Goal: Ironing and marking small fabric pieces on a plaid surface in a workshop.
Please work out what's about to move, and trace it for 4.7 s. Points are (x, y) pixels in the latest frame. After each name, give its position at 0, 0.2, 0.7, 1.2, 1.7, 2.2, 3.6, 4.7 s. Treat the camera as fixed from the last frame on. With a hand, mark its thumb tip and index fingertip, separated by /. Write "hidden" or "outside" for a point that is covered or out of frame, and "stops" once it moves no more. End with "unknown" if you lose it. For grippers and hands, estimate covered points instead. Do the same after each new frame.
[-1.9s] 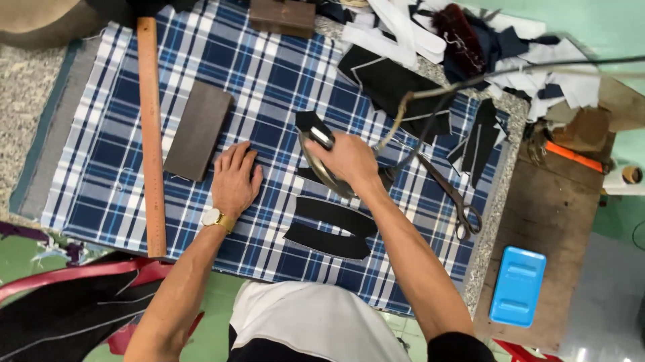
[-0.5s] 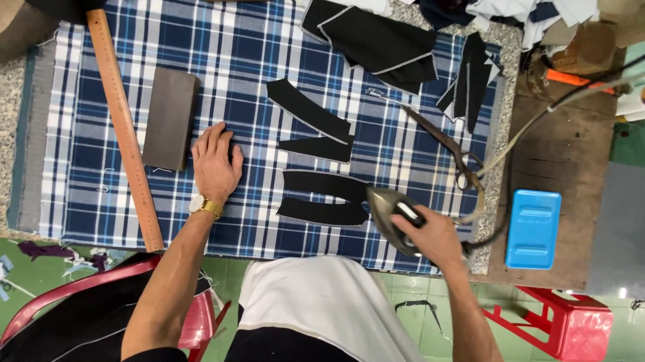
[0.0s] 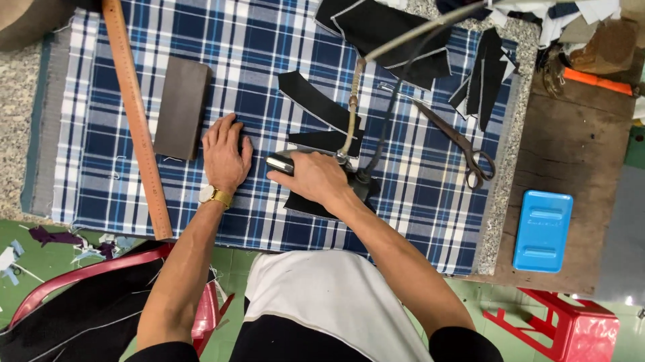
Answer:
steam iron: (314, 173) (315, 181) (392, 219) (315, 208) (394, 218) (361, 173) (430, 213) (367, 201)
right hand: (268, 170)/(293, 171) (270, 178)/(295, 186) (371, 226)/(394, 236) (278, 229)/(303, 223) (361, 229)/(381, 237) (348, 157)/(368, 164) (414, 208)/(429, 211) (342, 194)/(363, 206)

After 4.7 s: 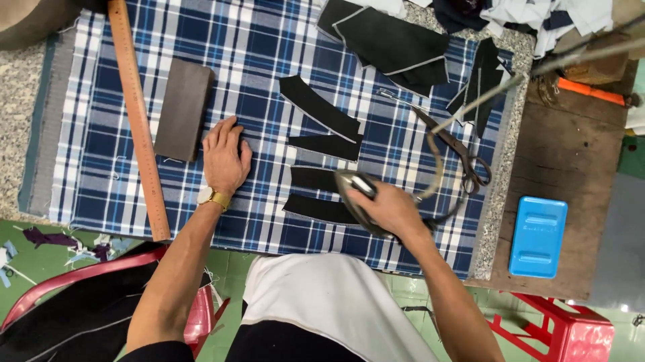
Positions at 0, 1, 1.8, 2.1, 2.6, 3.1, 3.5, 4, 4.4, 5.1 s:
steam iron: (368, 203) (298, 208) (440, 261) (497, 286) (555, 238) (564, 239) stops
curved black fabric strip: (314, 179) (314, 179) (314, 179) (314, 179) (314, 179) (337, 182) (354, 185) (340, 206) (331, 210) (333, 142)
left hand: (245, 141)/(241, 128) (244, 141)/(241, 129) (244, 139)/(242, 127) (243, 138)/(241, 125) (280, 172)/(271, 160) (307, 173)/(306, 163) (341, 184)/(342, 179) (312, 203)/(310, 197) (303, 210)/(301, 198) (309, 139)/(306, 125)
right hand: (342, 196)/(362, 209) (255, 227)/(283, 222) (433, 252)/(433, 257) (508, 262)/(508, 259) (581, 211)/(577, 232) (557, 220)/(570, 225) (378, 194)/(381, 177) (369, 211)/(373, 195) (357, 217)/(363, 210) (353, 146)/(364, 129)

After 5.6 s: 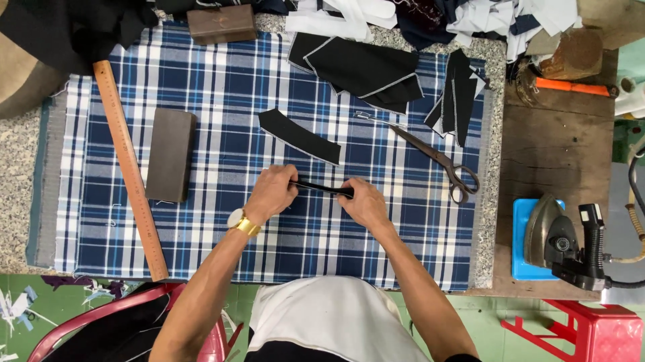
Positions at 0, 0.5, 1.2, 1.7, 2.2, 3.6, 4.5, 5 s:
curved black fabric strip: (322, 187) (313, 143) (341, 196) (381, 222) (483, 86) (458, 99) stops
grey rectangular weight block: (170, 155) (170, 155) (170, 155) (170, 155) (170, 155) (163, 140) (151, 123) (151, 123)
wooden ruler: (130, 171) (130, 171) (130, 171) (130, 171) (130, 171) (118, 158) (105, 134) (105, 134)
left hand: (293, 186)/(296, 182) (283, 133)/(291, 111) (346, 206)/(344, 202) (349, 253)/(349, 239) (297, 216)/(292, 204) (174, 175)/(150, 158) (297, 110)/(276, 104) (294, 118)/(274, 105)
right hand: (337, 197)/(343, 188) (333, 154)/(340, 138) (358, 211)/(333, 208) (385, 210)/(373, 209) (496, 93)/(506, 91) (433, 180)/(449, 163) (455, 153)/(457, 151) (507, 41)/(520, 28)

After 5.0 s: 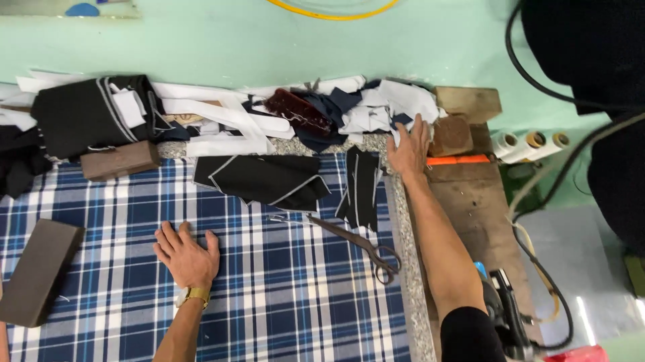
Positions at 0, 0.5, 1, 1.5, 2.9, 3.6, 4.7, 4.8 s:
white rectangular fabric sheet: (411, 100) (400, 97) (403, 96) (439, 71) (259, 291) (259, 290) (249, 321) (250, 319)
left hand: (209, 231)/(184, 224) (208, 233)/(184, 224) (209, 234)/(185, 224) (209, 232)/(185, 225) (202, 255)/(193, 248) (240, 317)/(223, 311) (179, 323)/(165, 309) (176, 326)/(163, 315)
right hand: (390, 137)/(398, 125) (411, 107)/(415, 95) (401, 117)/(400, 105) (449, 74)/(468, 56) (304, 312)/(307, 299) (269, 295)/(267, 292) (333, 302)/(335, 292) (333, 305)/(335, 296)

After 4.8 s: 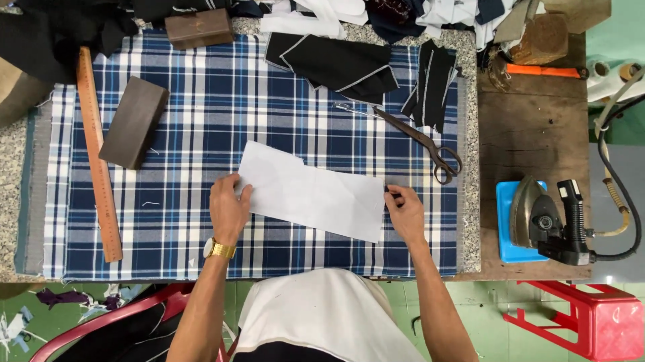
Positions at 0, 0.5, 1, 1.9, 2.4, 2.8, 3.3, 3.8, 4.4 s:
white rectangular fabric sheet: (312, 191) (316, 195) (313, 198) (313, 190) (313, 170) (323, 136) (315, 163) (313, 183) (313, 186)
left hand: (248, 187)/(238, 177) (258, 161)/(258, 149) (256, 165)/(251, 163) (250, 160)/(243, 163) (240, 139)/(242, 142) (204, 135)/(207, 134) (242, 217)/(244, 215) (245, 245)/(245, 238) (284, 140)/(272, 119)
right hand: (388, 193)/(390, 187) (375, 192)/(377, 188) (382, 187)/(381, 182) (387, 174)/(387, 170) (387, 151)/(386, 147) (431, 157)/(433, 155) (380, 223)/(382, 221) (382, 244)/(379, 246) (338, 176)/(344, 159)

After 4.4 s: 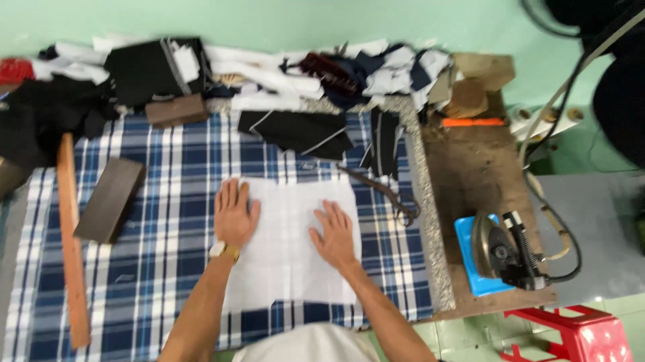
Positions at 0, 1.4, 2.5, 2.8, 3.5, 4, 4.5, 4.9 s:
white fabric scrap: (431, 68) (451, 61) (438, 91) (450, 62) (417, 38) (297, 183) (202, 187) (90, 59)
left hand: (258, 201)/(246, 184) (255, 207)/(242, 189) (257, 206)/(243, 189) (256, 207)/(243, 189) (255, 208)/(244, 190) (274, 212)/(290, 194) (200, 186)/(196, 181) (88, 87)/(88, 78)
right hand: (311, 229)/(316, 212) (478, 61)/(475, 52) (486, 49)/(491, 31) (486, 43)/(496, 21) (453, 30)/(451, 4) (338, 194)/(315, 174) (361, 240)/(353, 240) (385, 252)/(376, 250)

